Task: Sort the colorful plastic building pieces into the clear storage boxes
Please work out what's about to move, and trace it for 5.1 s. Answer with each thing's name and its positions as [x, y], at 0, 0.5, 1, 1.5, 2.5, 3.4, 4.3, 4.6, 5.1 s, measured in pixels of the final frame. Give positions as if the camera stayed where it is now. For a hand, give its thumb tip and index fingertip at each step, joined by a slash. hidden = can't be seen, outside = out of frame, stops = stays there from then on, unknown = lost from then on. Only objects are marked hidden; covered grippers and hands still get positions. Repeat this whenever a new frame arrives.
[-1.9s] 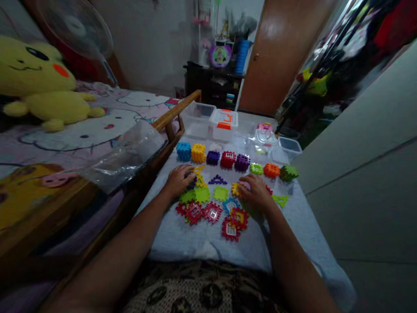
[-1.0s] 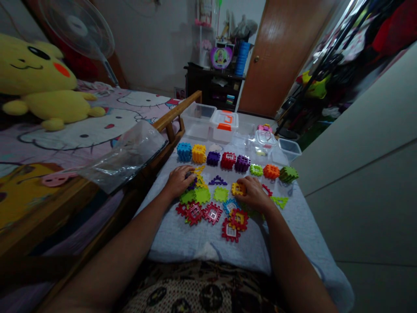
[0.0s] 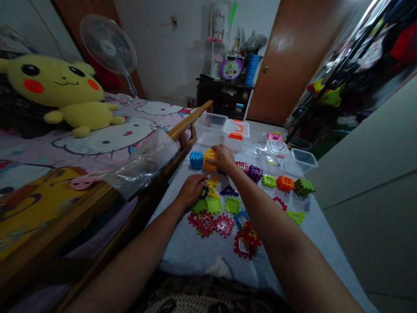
yellow triangle tile: [212, 192] [212, 192] [216, 193] [240, 193] hidden hidden hidden hidden hidden
solid lime square tile: [233, 205] [233, 205] [233, 205] [233, 205] [240, 199] stops
solid lime square tile: [214, 205] [214, 205] [214, 205] [214, 205] [214, 205] [218, 206] [243, 198] stops
right hand: [207, 160]/[212, 150] [213, 173]/[212, 169] [221, 197]/[218, 192] [248, 192]/[242, 187] [244, 194]/[239, 191] [223, 213]/[221, 210] [252, 196]/[251, 199] [244, 198]/[248, 193] [239, 204]/[242, 197]

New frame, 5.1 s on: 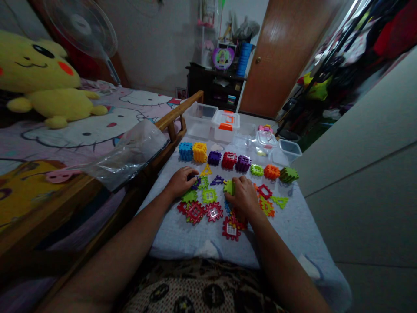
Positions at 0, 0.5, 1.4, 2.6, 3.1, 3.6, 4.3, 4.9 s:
solid lime square tile: [230, 187] [262, 166] [257, 169] hidden hidden hidden hidden hidden
solid lime square tile: [230, 185] [262, 164] [257, 167] hidden hidden hidden hidden hidden
lime window tile: [209, 197] [209, 197] [209, 197] [226, 187] hidden hidden hidden [228, 186]
olive green square tile: [203, 183] [203, 183] [203, 183] [203, 183] [200, 182] [208, 191] [210, 187] [212, 183]
left hand: [196, 179]/[198, 176] [196, 179]/[198, 176] [196, 180]/[198, 177] [188, 175]/[191, 172] stops
right hand: [227, 192]/[231, 185] [260, 171]/[261, 160] [232, 184]/[230, 181] [225, 193]/[225, 188] [205, 188]/[204, 191] [216, 196]/[213, 195] [198, 197]/[197, 191] [190, 202]/[191, 194]

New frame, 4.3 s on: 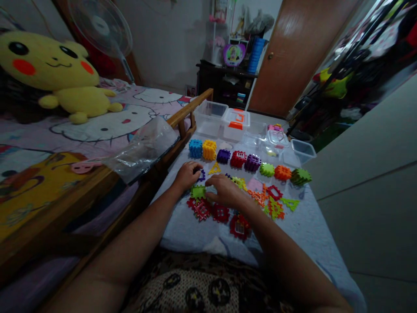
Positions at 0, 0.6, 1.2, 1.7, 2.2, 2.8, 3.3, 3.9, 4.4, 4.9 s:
olive green square tile: [220, 185] [223, 181] [223, 181] [221, 182] [220, 179] [247, 172] [306, 172] [306, 175] stops
olive green square tile: [198, 192] [198, 193] [221, 180] [221, 180] [220, 177] [245, 171] [305, 170] [305, 174] stops
right hand: [207, 194]/[206, 188] [199, 199]/[200, 190] [227, 172]/[224, 171] [219, 188]/[224, 172] [217, 184]/[224, 173] [243, 179]/[245, 165] [305, 177]/[302, 166] [306, 177]/[306, 162] [262, 206]/[261, 201] [246, 223]/[249, 210]

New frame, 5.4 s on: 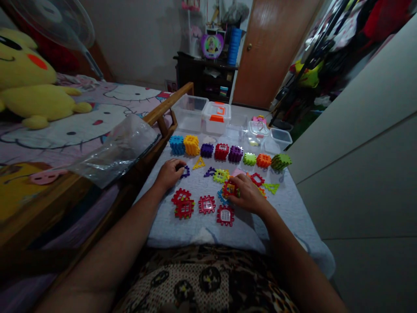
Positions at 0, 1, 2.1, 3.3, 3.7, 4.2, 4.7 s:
lime window tile: [222, 176] [222, 176] [222, 176] [222, 176] [222, 176] [223, 173] [254, 155]
red square frame tile: [230, 190] hidden [231, 182] [223, 148] hidden hidden hidden
red tile with pink window: [207, 204] [215, 190] [231, 181] [222, 146] stops
right hand: [228, 195]/[227, 184] [221, 185]/[217, 188] [228, 189]/[228, 177] [222, 152]/[224, 145] [224, 169]/[225, 163] [225, 178]/[224, 168] [257, 159]/[256, 150]

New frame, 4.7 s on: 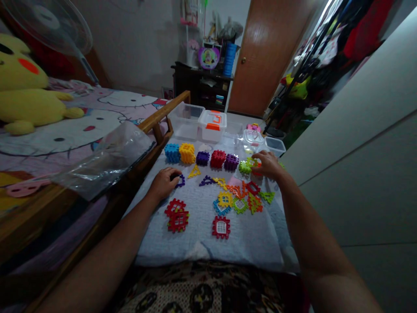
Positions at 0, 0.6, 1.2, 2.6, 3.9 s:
lime square frame tile: [240, 205] [240, 205] [238, 205] [254, 166] [246, 164]
right hand: [253, 168]/[252, 158] [249, 168]/[248, 159] [240, 211]/[238, 201] [252, 174]/[251, 163] [247, 184]/[250, 175]

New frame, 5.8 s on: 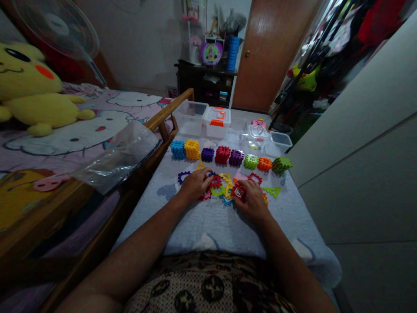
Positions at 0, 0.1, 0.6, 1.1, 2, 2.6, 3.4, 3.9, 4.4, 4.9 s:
red tile with white window: [238, 192] [238, 191] [214, 179] [213, 179] [225, 149] stops
red window tile: [214, 181] [213, 180] [213, 181] [213, 181] [225, 152] hidden hidden hidden hidden hidden
indigo square frame tile: [184, 177] [184, 177] [184, 177] [184, 177] [184, 177] [184, 177] [188, 179] [204, 174] [209, 150] [209, 150]
left hand: [212, 178]/[213, 173] [207, 176]/[209, 172] [183, 169]/[187, 166] [185, 171]/[189, 168] [187, 172]/[190, 169] [184, 169]/[189, 166] [190, 188]/[192, 176] [204, 183]/[207, 171] [205, 158]/[211, 145] [205, 156]/[212, 146]
right hand: [236, 197]/[235, 183] [235, 195]/[233, 182] [212, 184]/[209, 170] [213, 186]/[207, 170] [226, 154]/[223, 138] [203, 199]/[204, 194] [211, 183]/[209, 181] [224, 182]/[223, 180] [229, 177]/[225, 178] [230, 176]/[226, 178]

